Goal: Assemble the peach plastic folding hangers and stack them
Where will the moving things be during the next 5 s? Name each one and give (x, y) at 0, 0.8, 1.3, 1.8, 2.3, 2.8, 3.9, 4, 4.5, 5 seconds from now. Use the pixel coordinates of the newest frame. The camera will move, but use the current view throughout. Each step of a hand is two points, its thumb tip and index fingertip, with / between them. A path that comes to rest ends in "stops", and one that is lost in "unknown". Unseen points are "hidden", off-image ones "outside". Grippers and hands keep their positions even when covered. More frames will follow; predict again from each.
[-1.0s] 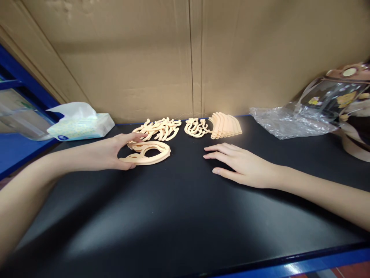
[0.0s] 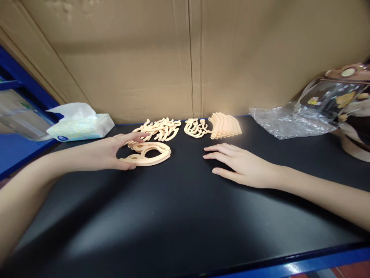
long curved peach hanger arm: hidden hidden hidden hidden hidden hidden (237, 122) (238, 122) (241, 122) (261, 129)
long curved peach hanger arm: hidden hidden hidden hidden hidden hidden (235, 122) (235, 122) (240, 119) (264, 128)
left hand: (136, 161)/(146, 133) (135, 161)/(143, 133) (135, 161)/(142, 131) (135, 161)/(142, 130) (161, 144)/(160, 120) (199, 168)/(195, 149) (201, 167)/(199, 150) (200, 167)/(199, 150) unknown

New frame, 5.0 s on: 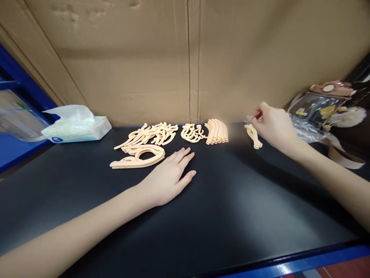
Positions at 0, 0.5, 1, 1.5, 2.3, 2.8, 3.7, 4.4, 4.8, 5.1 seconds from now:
long curved peach hanger arm: (253, 137) (249, 138) (251, 136) (210, 182) (202, 172) (203, 171) (205, 174) (204, 178) (204, 181) (204, 182)
long curved peach hanger arm: (255, 135) (251, 135) (253, 134) (204, 176) (205, 168) (205, 167) (205, 171) (204, 174) (204, 177) (204, 178)
right hand: (256, 118)/(253, 115) (246, 135)/(250, 135) (248, 131)/(251, 124) (213, 182)/(215, 183) (208, 173)/(205, 169) (207, 172)/(208, 169) (208, 178)/(199, 171) (208, 183)/(200, 175) (208, 186)/(200, 178) (207, 188)/(200, 178)

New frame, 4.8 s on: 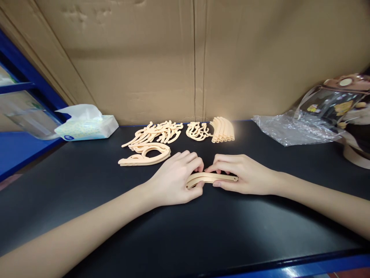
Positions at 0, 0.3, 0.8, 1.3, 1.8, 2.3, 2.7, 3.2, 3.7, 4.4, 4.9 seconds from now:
long curved peach hanger arm: (212, 179) (212, 180) (213, 183) (213, 183) (212, 188) (213, 188) (213, 186) (214, 185) stops
long curved peach hanger arm: (212, 175) (212, 176) (211, 176) (210, 176) (208, 182) (208, 182) (208, 181) (210, 179) stops
peach plastic hanger hook: hidden hidden hidden hidden hidden (193, 129) (209, 145) (217, 160) (218, 161) (218, 162) (219, 164)
left hand: (201, 183)/(198, 177) (203, 184)/(199, 177) (206, 169)/(201, 169) (208, 183)/(211, 166) (207, 191)/(211, 182) (206, 191)/(211, 182) (207, 189)/(210, 182) (208, 188)/(211, 181) (206, 186)/(210, 179) (205, 186)/(213, 177) (207, 176)/(214, 172)
right hand: (216, 184)/(207, 176) (215, 186)/(207, 176) (216, 168)/(208, 163) (216, 156)/(210, 156) (193, 138)/(198, 137) (192, 131)/(197, 135) (215, 154)/(218, 155) (222, 167)/(225, 168) (223, 168)/(225, 168) (223, 170)/(225, 168) (231, 157)/(228, 158)

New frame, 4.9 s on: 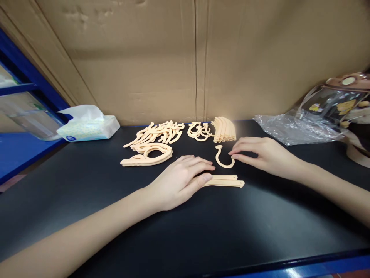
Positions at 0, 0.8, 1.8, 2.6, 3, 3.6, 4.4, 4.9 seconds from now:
short notched peach hanger piece: hidden (137, 142) (193, 156) (198, 162) stops
short notched peach hanger piece: hidden hidden hidden hidden hidden hidden (150, 138) (188, 143)
left hand: (210, 176)/(217, 172) (140, 141)/(133, 144) (185, 154)/(182, 160) (192, 162)/(189, 167) (190, 160)/(189, 163) (152, 132)/(153, 129) (151, 133)/(149, 135) (178, 148)/(171, 151)

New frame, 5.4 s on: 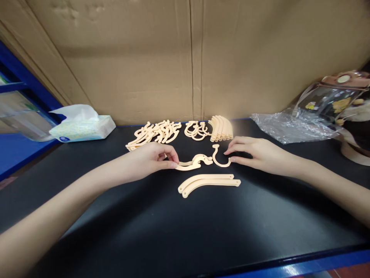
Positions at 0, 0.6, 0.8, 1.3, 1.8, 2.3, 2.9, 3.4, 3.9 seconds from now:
short notched peach hanger piece: (193, 166) (196, 169) (194, 166) (194, 165) (193, 161) stops
left hand: (180, 164)/(176, 167) (193, 172)/(194, 164) (191, 166)/(193, 165) (192, 167)/(198, 164) (185, 158)/(190, 159) (184, 157)/(189, 159) (191, 164)/(197, 165) (194, 167)/(201, 162) (195, 168)/(201, 163)
right hand: (231, 160)/(226, 156) (231, 160)/(226, 157) (231, 160)/(226, 157) (231, 160)/(226, 157) (233, 156)/(226, 158) (231, 155)/(225, 156) (232, 155)/(225, 156) (229, 150)/(215, 147) (227, 151)/(219, 151)

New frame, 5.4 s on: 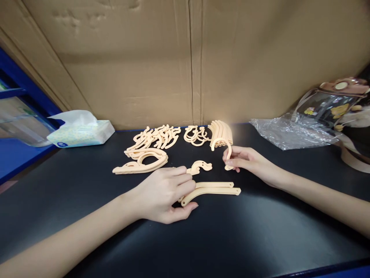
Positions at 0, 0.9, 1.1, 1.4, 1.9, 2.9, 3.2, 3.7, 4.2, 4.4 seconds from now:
long curved peach hanger arm: (210, 191) (220, 192) (224, 191) (223, 193) (229, 187) (172, 172) (176, 175) (178, 175) (185, 177) (183, 178)
long curved peach hanger arm: (205, 185) (217, 185) (219, 182) (215, 181) stops
peach plastic hanger hook: (228, 147) (226, 145) (224, 140) (218, 144) (219, 145) (217, 146) (215, 146) (216, 146) (218, 144) (219, 144)
left hand: (194, 202)/(183, 202) (208, 194)/(201, 196) (211, 192)/(206, 193) (211, 197)/(203, 193) (206, 179)/(195, 180) (193, 173)/(190, 182) (190, 180)/(191, 183) (194, 176)/(190, 185) (200, 180)/(196, 183) (194, 181)/(192, 187)
right hand: (224, 163)/(228, 164) (222, 157)/(220, 148) (221, 150)/(221, 147) (217, 154)/(215, 150) (217, 154)/(215, 150) (214, 157)/(213, 152) (214, 159)/(211, 154) (215, 157)/(213, 155) (216, 154)/(218, 154) (215, 156)/(219, 155)

